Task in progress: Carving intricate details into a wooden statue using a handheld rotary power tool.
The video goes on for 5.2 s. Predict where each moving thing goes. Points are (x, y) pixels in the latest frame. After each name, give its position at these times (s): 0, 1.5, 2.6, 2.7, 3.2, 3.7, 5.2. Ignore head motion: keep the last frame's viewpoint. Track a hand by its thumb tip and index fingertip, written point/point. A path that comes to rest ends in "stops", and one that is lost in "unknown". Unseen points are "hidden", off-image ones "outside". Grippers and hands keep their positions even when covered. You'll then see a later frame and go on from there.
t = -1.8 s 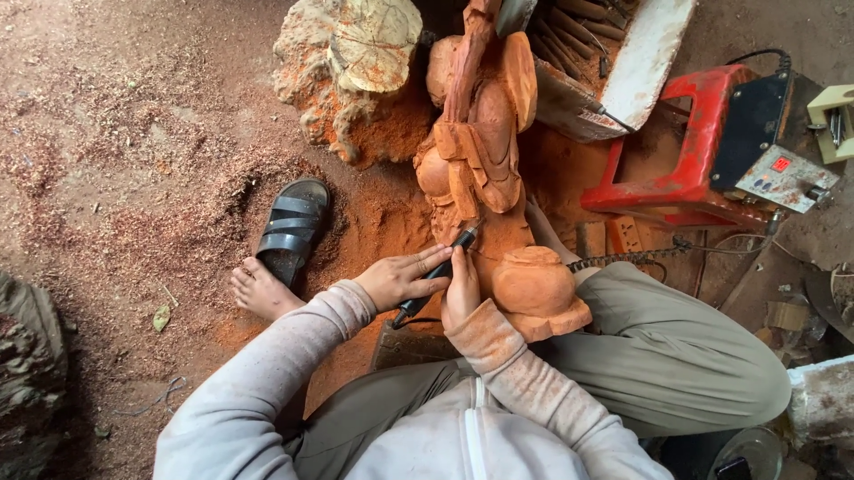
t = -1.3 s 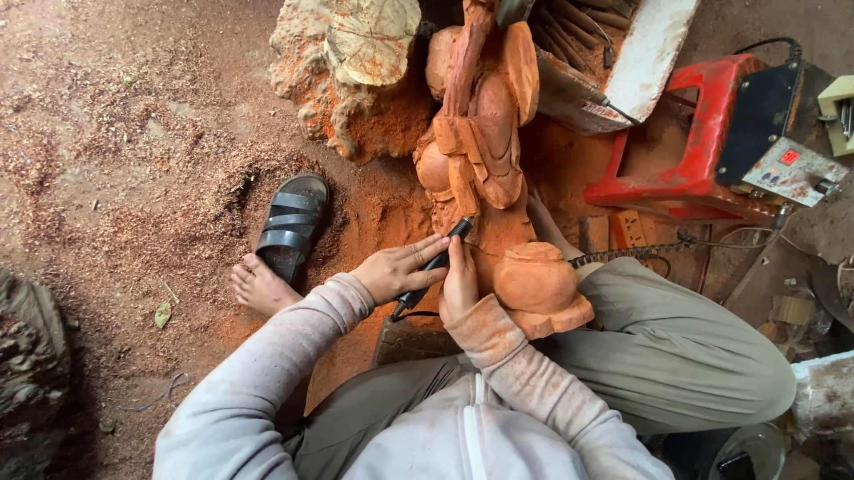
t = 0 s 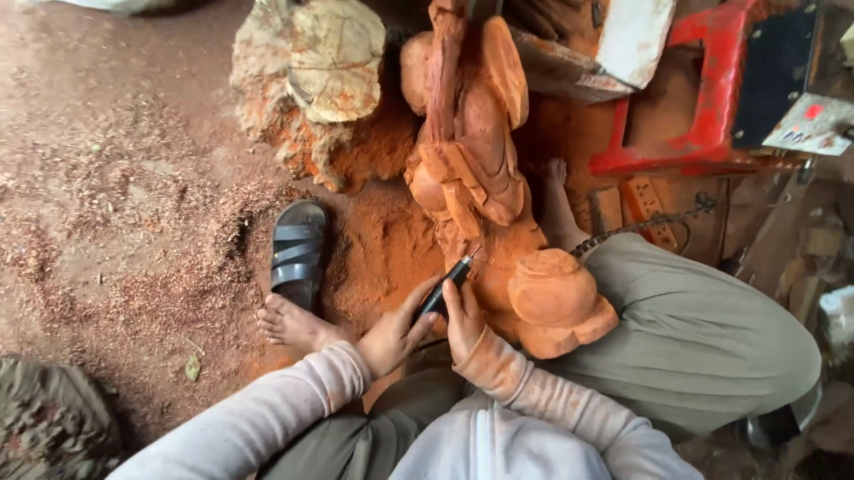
black handheld rotary carving tool: (443, 289) (439, 272) (440, 270) (439, 272) (440, 271) (440, 271) (450, 275)
left hand: (436, 315)/(441, 276) (430, 291)/(438, 254) (433, 292)/(439, 254) (433, 291)/(439, 253) (432, 290)/(438, 252) (433, 292)/(438, 253) (442, 294)/(448, 258)
right hand: (446, 284)/(442, 282) (448, 256)/(439, 261) (449, 258)/(440, 259) (450, 256)/(440, 259) (450, 254)/(440, 262) (446, 254)/(437, 254) (463, 261)/(453, 257)

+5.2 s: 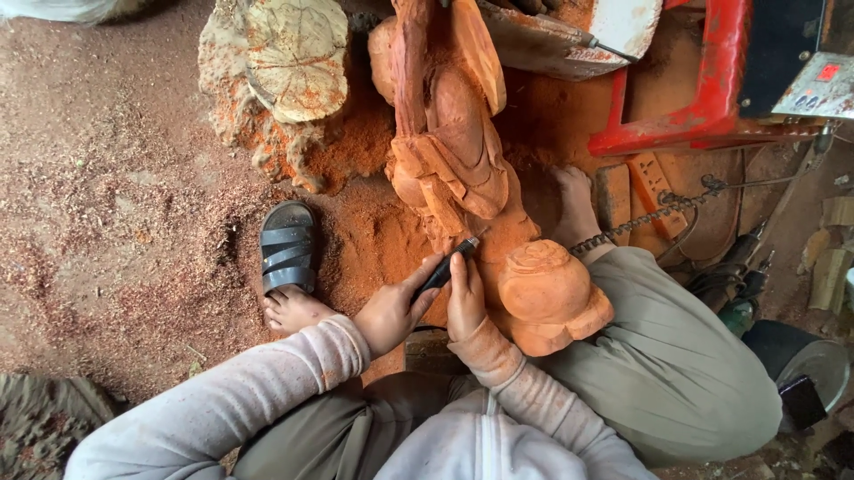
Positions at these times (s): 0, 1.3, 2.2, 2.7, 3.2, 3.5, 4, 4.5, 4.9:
black handheld rotary carving tool: (443, 271) (436, 272) (430, 275) (425, 266) (432, 277) (429, 275) (427, 278) stops
left hand: (434, 294)/(440, 254) (426, 297)/(431, 254) (420, 299)/(427, 257) (415, 291)/(420, 248) (419, 300)/(427, 259) (417, 300)/(424, 259) (416, 302)/(425, 261) (415, 304)/(424, 264) (418, 307)/(427, 269)
right hand: (456, 255)/(447, 249) (445, 258)/(442, 247) (436, 259)/(432, 251) (434, 250)/(426, 248) (440, 264)/(434, 259) (440, 264)/(436, 259) (438, 264)/(432, 264) stops

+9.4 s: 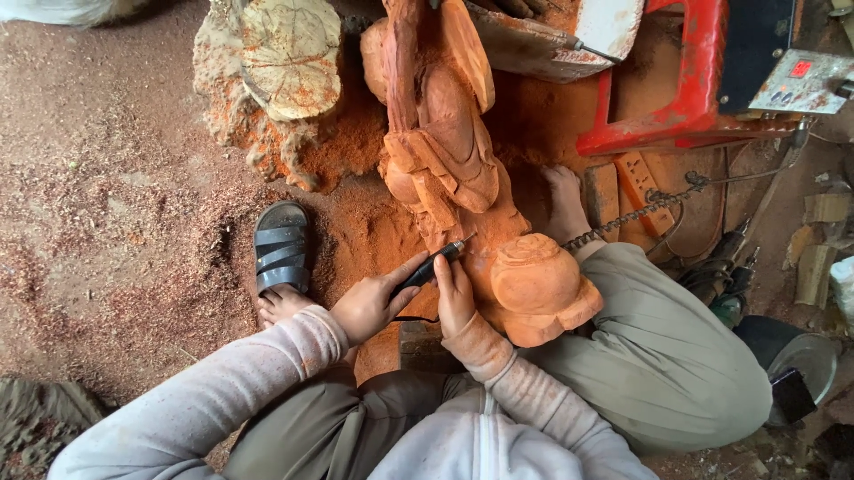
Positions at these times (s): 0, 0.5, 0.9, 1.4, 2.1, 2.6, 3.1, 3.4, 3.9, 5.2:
black handheld rotary carving tool: (426, 271) (427, 271) (438, 272) (433, 269) (440, 277) (443, 277) (438, 283) (438, 283) (437, 273) (433, 267)
right hand: (440, 259)/(429, 272) (441, 260)/(430, 267) (456, 260)/(439, 264) (451, 256)/(435, 263) (455, 268)/(447, 263) (459, 262)/(445, 269) (453, 269)/(442, 280) (453, 269)/(441, 277) (453, 259)/(440, 262) (450, 249)/(437, 265)

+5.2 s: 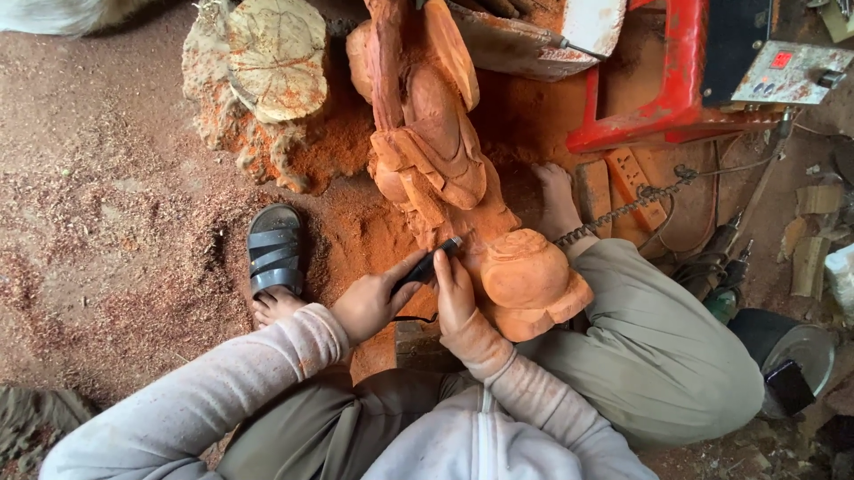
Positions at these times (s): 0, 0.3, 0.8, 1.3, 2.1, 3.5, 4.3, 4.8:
right hand: (440, 250)/(428, 266) (439, 254)/(428, 271) (436, 251)/(422, 261) (431, 247)/(420, 261) (431, 258)/(423, 280) (431, 254)/(421, 270) (436, 263)/(426, 283) (443, 261)/(430, 279)

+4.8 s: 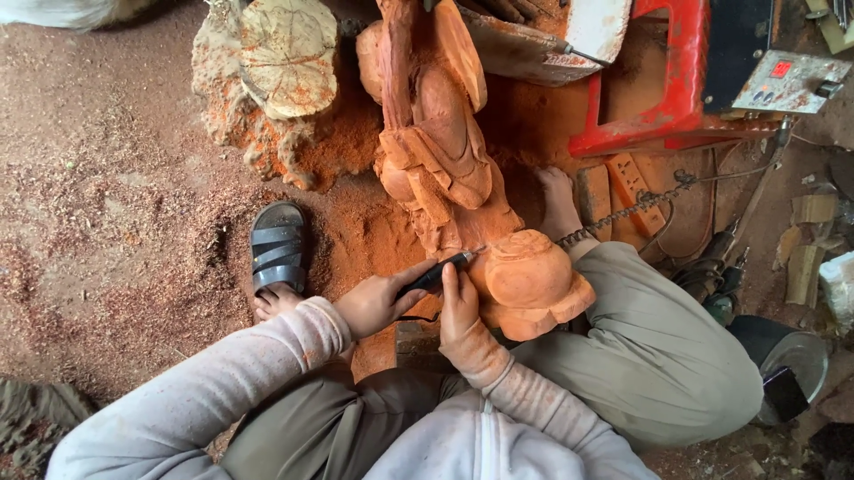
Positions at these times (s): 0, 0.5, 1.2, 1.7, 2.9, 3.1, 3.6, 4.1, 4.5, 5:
black handheld rotary carving tool: (432, 276) (431, 260) (436, 260) (430, 254) (425, 244) stops
left hand: (420, 293)/(431, 257) (425, 281)/(430, 243) (427, 277)/(432, 242) (424, 274)/(426, 236) (428, 269)/(425, 228) stops
right hand: (449, 260)/(435, 277) (449, 245)/(435, 249) (455, 250)/(445, 241) (447, 242)/(434, 237) (436, 231)/(422, 224) stops

